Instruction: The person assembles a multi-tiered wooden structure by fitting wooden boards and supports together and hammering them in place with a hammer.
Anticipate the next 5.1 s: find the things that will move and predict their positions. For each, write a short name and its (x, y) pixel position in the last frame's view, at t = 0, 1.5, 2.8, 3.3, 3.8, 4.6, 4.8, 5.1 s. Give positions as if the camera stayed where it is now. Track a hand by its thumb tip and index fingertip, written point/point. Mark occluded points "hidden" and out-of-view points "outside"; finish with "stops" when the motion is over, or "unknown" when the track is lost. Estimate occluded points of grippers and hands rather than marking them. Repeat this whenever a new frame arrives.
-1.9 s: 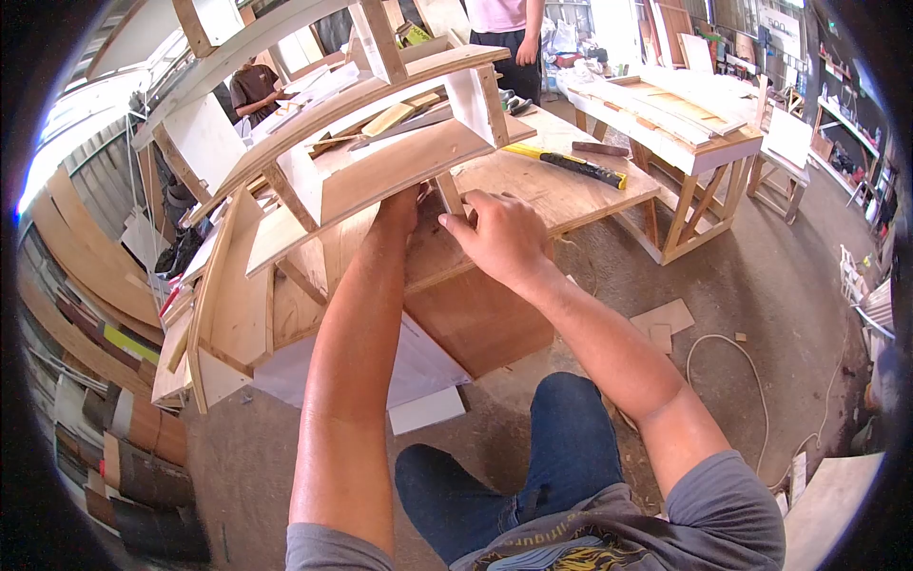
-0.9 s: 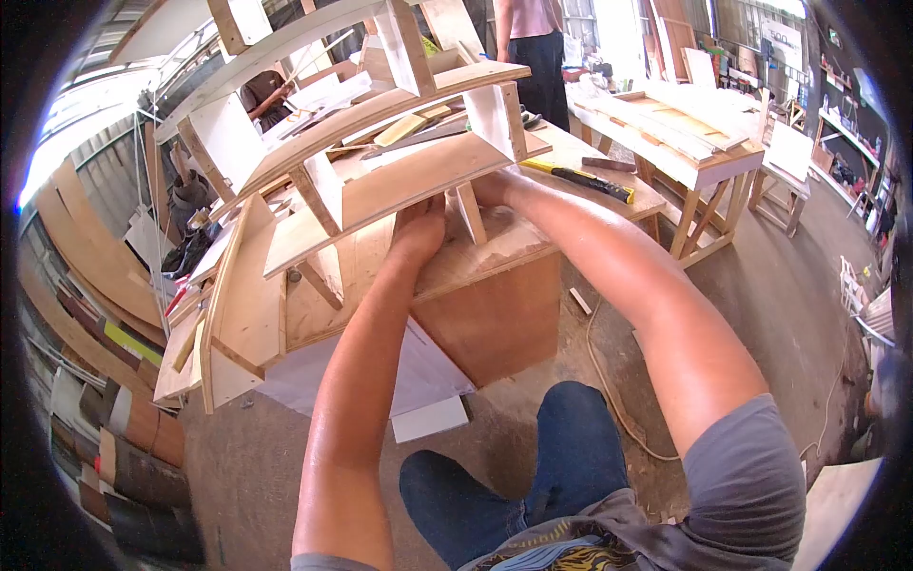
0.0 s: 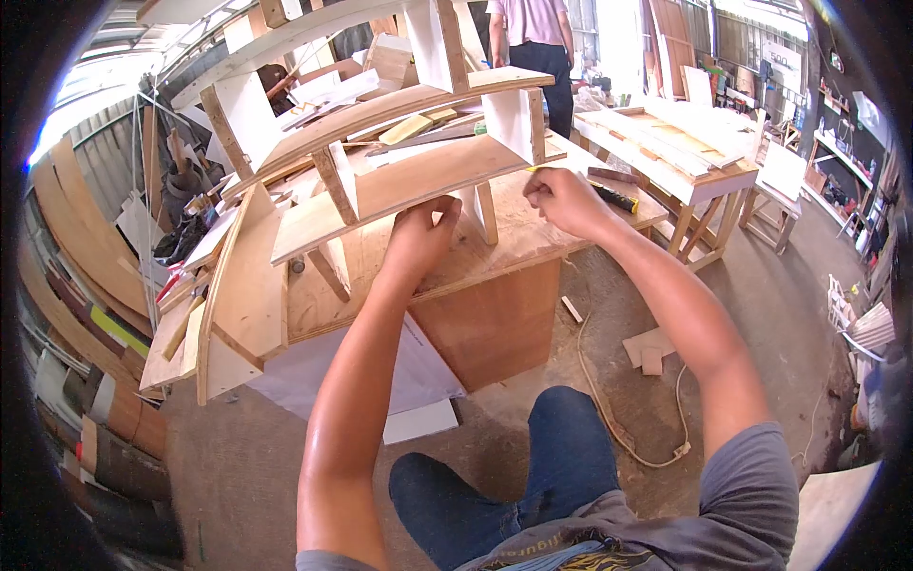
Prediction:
hammer with yellow and black handle: (605, 194) (563, 179) (483, 226) (353, 233) (322, 237) (311, 237) (320, 243) (318, 245)
left hand: (457, 207)/(447, 202) (450, 180)/(440, 180) (282, 234)/(280, 232) (307, 227)/(305, 220) (303, 230)/(304, 239) (306, 234)/(307, 230) stops
right hand: (532, 197)/(528, 192) (570, 185)/(583, 173) (549, 257)/(559, 245) (448, 240)/(443, 209) (402, 228)/(385, 200) (395, 228)/(372, 200) (398, 232)/(375, 213) (394, 231)/(364, 208)

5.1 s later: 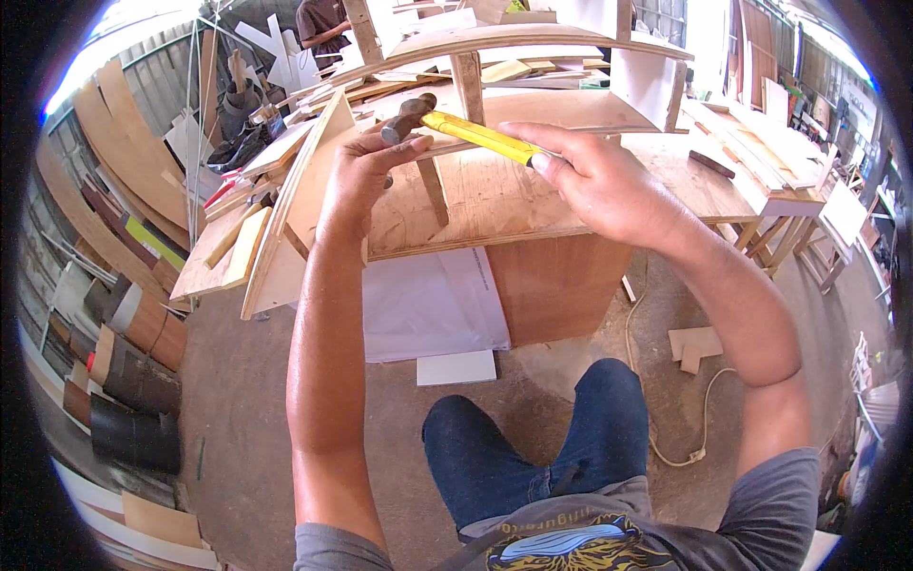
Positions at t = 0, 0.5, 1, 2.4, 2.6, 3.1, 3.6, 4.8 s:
hammer with yellow and black handle: (491, 140) (495, 133) (494, 130) (492, 122) (492, 126) (537, 198) (546, 192) (564, 205)
left hand: (423, 144)/(418, 144) (424, 143)/(420, 140) (424, 142)/(420, 134) (445, 181)/(416, 135) (444, 179)/(415, 136) (441, 178)/(411, 133) (385, 139)/(377, 122) (380, 139)/(406, 119)
right hand: (539, 156)/(506, 125) (544, 147)/(499, 119) (541, 141)/(496, 116) (546, 141)/(505, 109) (545, 144)/(504, 110) (602, 221)/(563, 179) (576, 216)/(562, 190) (439, 216)/(457, 214)

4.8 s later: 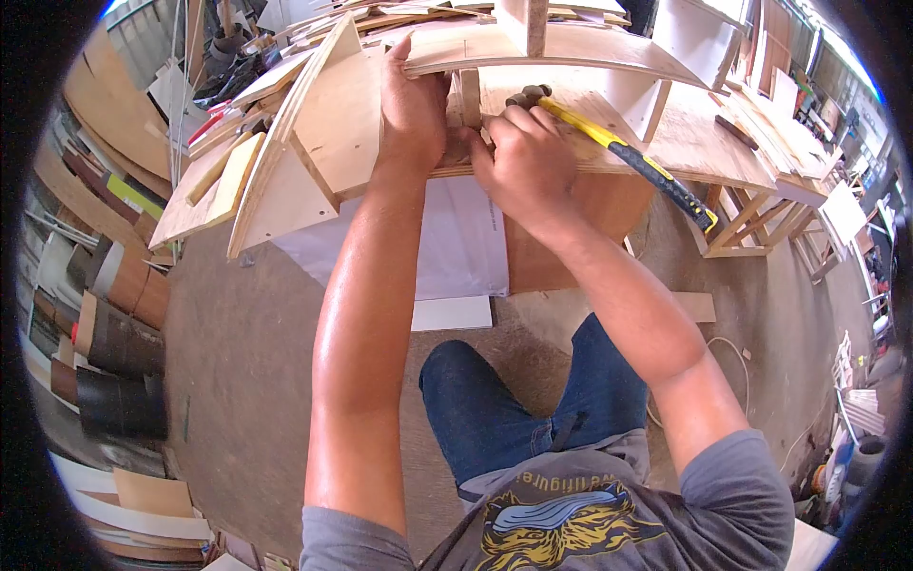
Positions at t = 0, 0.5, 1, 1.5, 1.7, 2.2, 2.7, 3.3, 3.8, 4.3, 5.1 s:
hammer with yellow and black handle: (606, 140) (606, 140) (597, 133) (611, 148) (579, 73) (549, 37) (547, 42) (544, 32) (551, 35) (552, 31) (541, 33)
left hand: (406, 51)/(437, 32) (424, 47)/(429, 31) stops
right hand: (472, 136)/(491, 137) (472, 138)/(490, 127) (604, 156)/(625, 139) (667, 176)/(653, 146) (667, 132)/(636, 94) (622, 61)/(591, 30) (620, 61)/(588, 32) (617, 55)/(586, 28) (624, 65)/(595, 37) (623, 62)/(594, 32) (612, 66)/(578, 38)

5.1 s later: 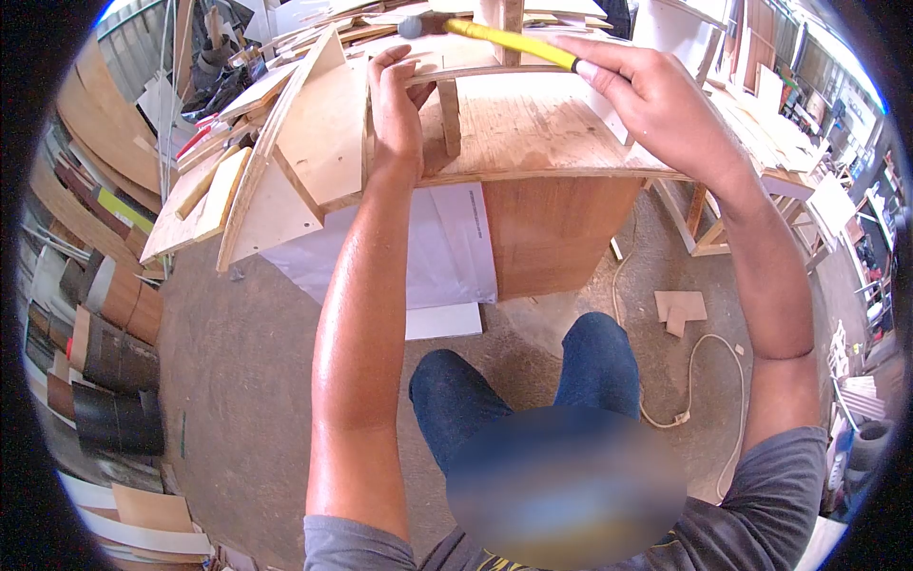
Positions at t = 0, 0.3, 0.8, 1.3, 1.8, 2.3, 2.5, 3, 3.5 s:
hammer with yellow and black handle: (516, 41) (517, 59) (521, 60) (515, 60) (521, 54) (519, 54) (517, 62) (518, 61) (522, 45)
right hand: (586, 71)/(553, 44) (591, 73)/(558, 45) (589, 75)/(562, 49) (586, 78)/(556, 53) (594, 77)/(565, 48) (593, 77)/(565, 50) (588, 86)/(560, 59) (587, 86)/(561, 62) (595, 77)/(569, 44)

